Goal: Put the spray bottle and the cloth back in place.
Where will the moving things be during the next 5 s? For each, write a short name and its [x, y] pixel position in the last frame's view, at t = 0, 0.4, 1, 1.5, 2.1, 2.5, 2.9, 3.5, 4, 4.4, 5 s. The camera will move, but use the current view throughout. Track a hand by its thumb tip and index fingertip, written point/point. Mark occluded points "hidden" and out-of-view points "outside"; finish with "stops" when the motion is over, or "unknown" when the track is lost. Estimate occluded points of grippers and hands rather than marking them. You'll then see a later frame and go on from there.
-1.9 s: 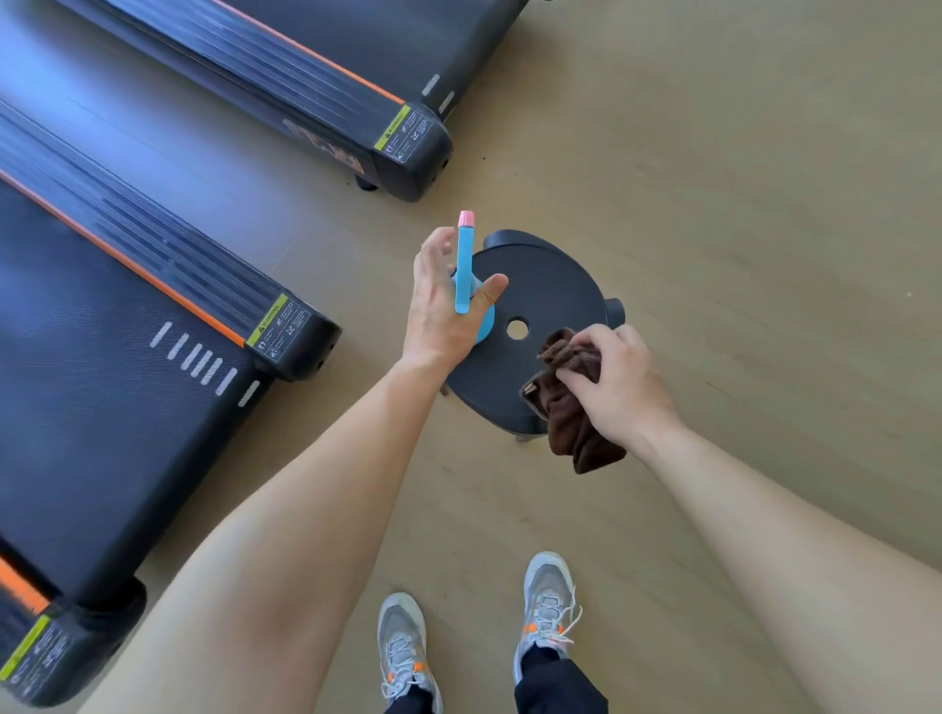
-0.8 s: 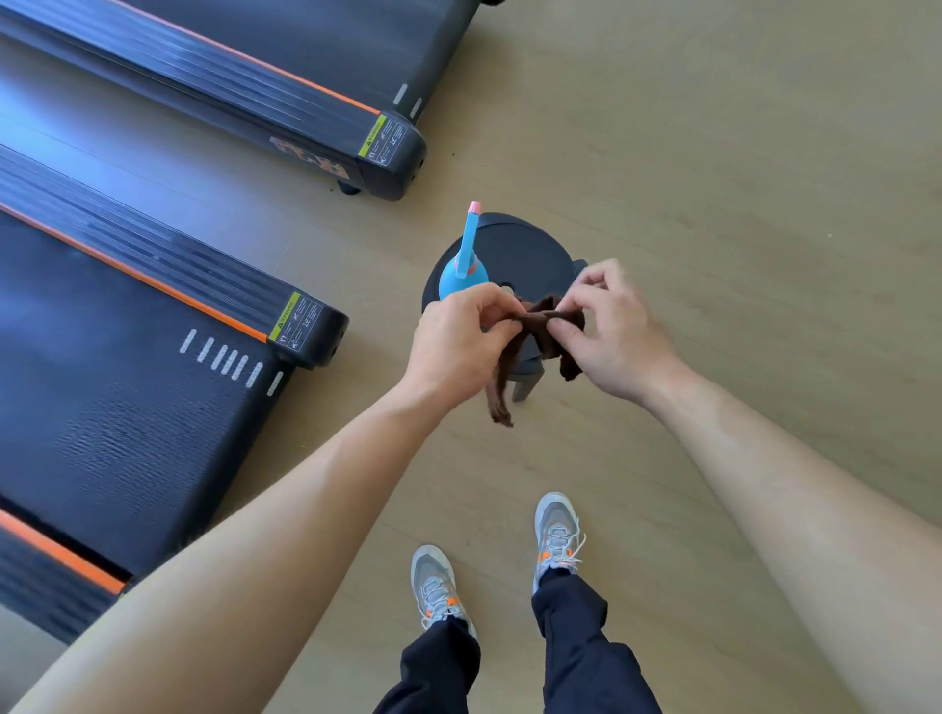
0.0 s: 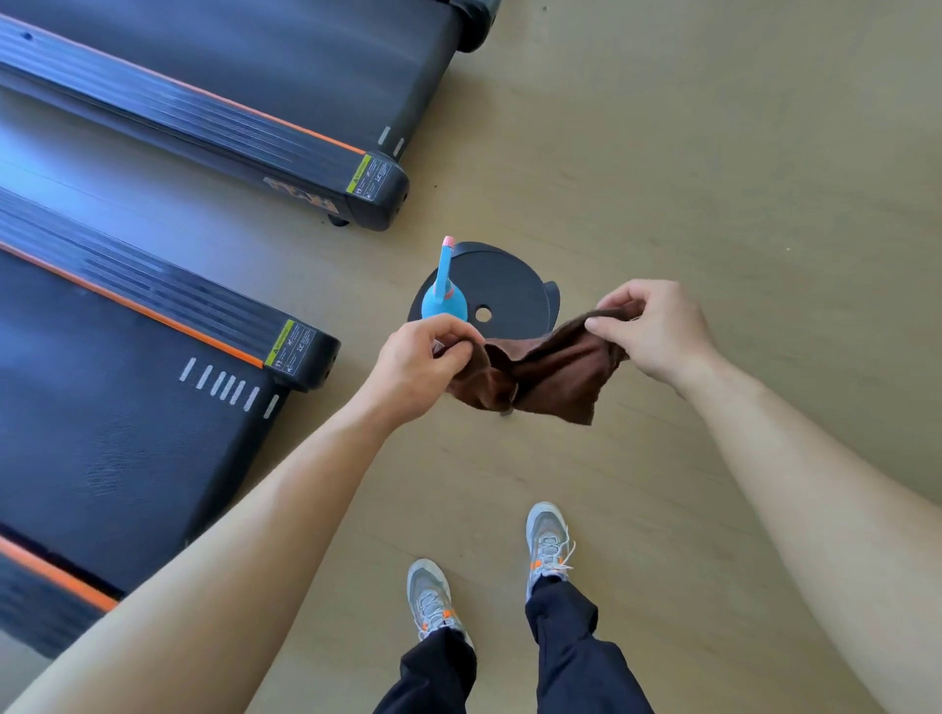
brown cloth: [537, 375] [522, 386] [530, 370] [549, 413] [605, 395] [612, 432] [606, 425] [649, 428] [633, 377] [682, 338] [695, 351]
left hand: [465, 344]/[480, 343] [521, 347]/[514, 343] [484, 388]/[488, 381] [401, 409]/[410, 401] [602, 365]/[590, 319] [590, 338]/[589, 332] [606, 323]/[605, 311] [628, 292]/[634, 297] [513, 318]/[500, 337] [437, 388]/[456, 388] [505, 444]/[489, 434]
right hand: [591, 323]/[596, 319] [533, 346]/[522, 333] [550, 328]/[537, 314] [698, 358]/[687, 344] [635, 354]/[636, 325] [639, 352]/[645, 309] [651, 349]/[659, 325] [685, 330]/[661, 297] [782, 254]/[783, 243] [937, 130]/[878, 116] [878, 207]/[845, 193]

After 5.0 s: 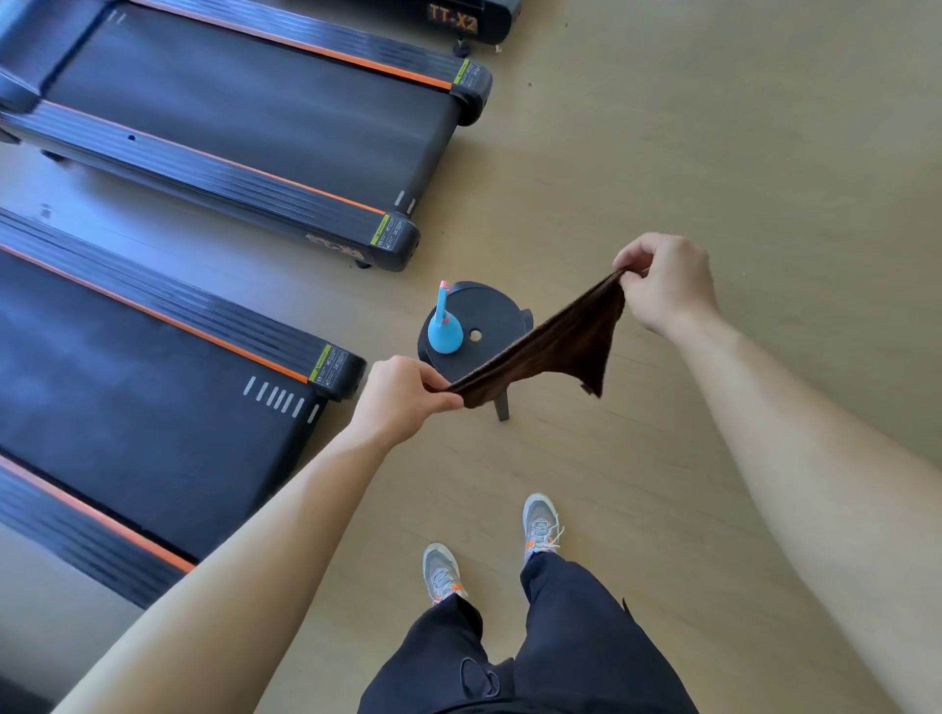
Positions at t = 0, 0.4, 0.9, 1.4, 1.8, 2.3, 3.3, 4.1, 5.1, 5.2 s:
brown cloth: [552, 346] [523, 325] [520, 322] [498, 325] [501, 312] [503, 333] [514, 359] [516, 363] [516, 344] [507, 330]
left hand: [460, 397]/[453, 393] [436, 305]/[441, 308] [519, 324]/[514, 322] [495, 331]/[502, 324] [476, 309]/[478, 299] [501, 325]/[500, 319] [510, 338]/[516, 344] [502, 359]/[503, 351] [476, 347]/[488, 335] [468, 326]/[479, 312]
right hand: [633, 273]/[614, 268] [622, 270]/[610, 266] [526, 323]/[523, 315] [507, 334]/[506, 316] [518, 303]/[508, 300] [519, 297]/[507, 299] [527, 321]/[515, 324] [543, 328]/[533, 328] [544, 321]/[536, 320] [538, 299]/[528, 297]

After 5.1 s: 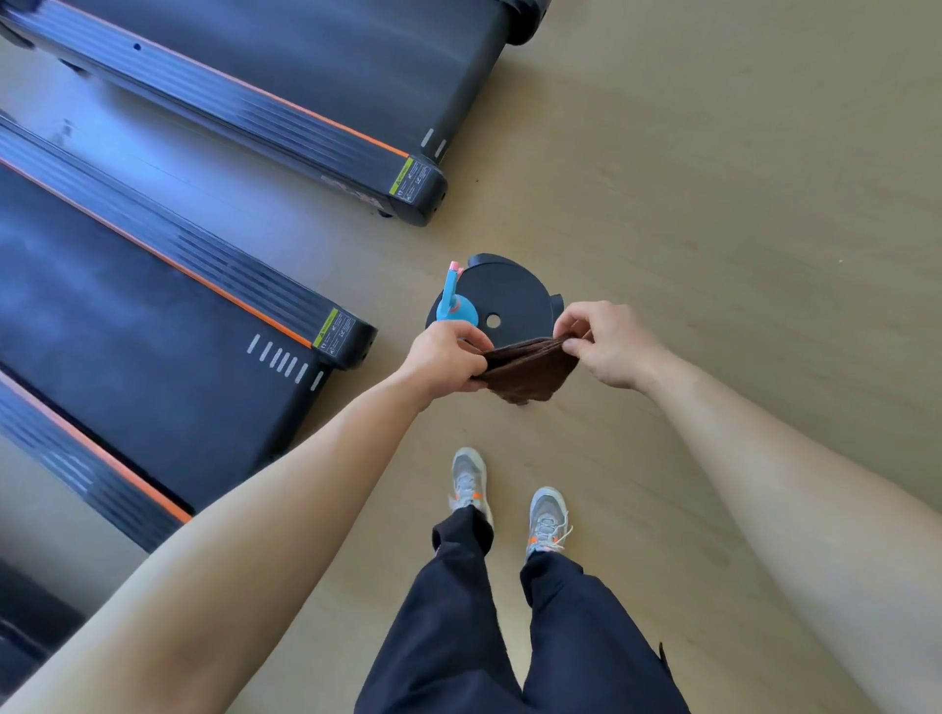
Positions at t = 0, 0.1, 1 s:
brown cloth: [525, 369] [517, 349] [508, 326]
left hand: [474, 367]/[492, 353] [468, 337]/[483, 323] [490, 351]/[493, 340]
right hand: [567, 343]/[556, 343] [562, 312]/[549, 309] [547, 353]/[539, 350]

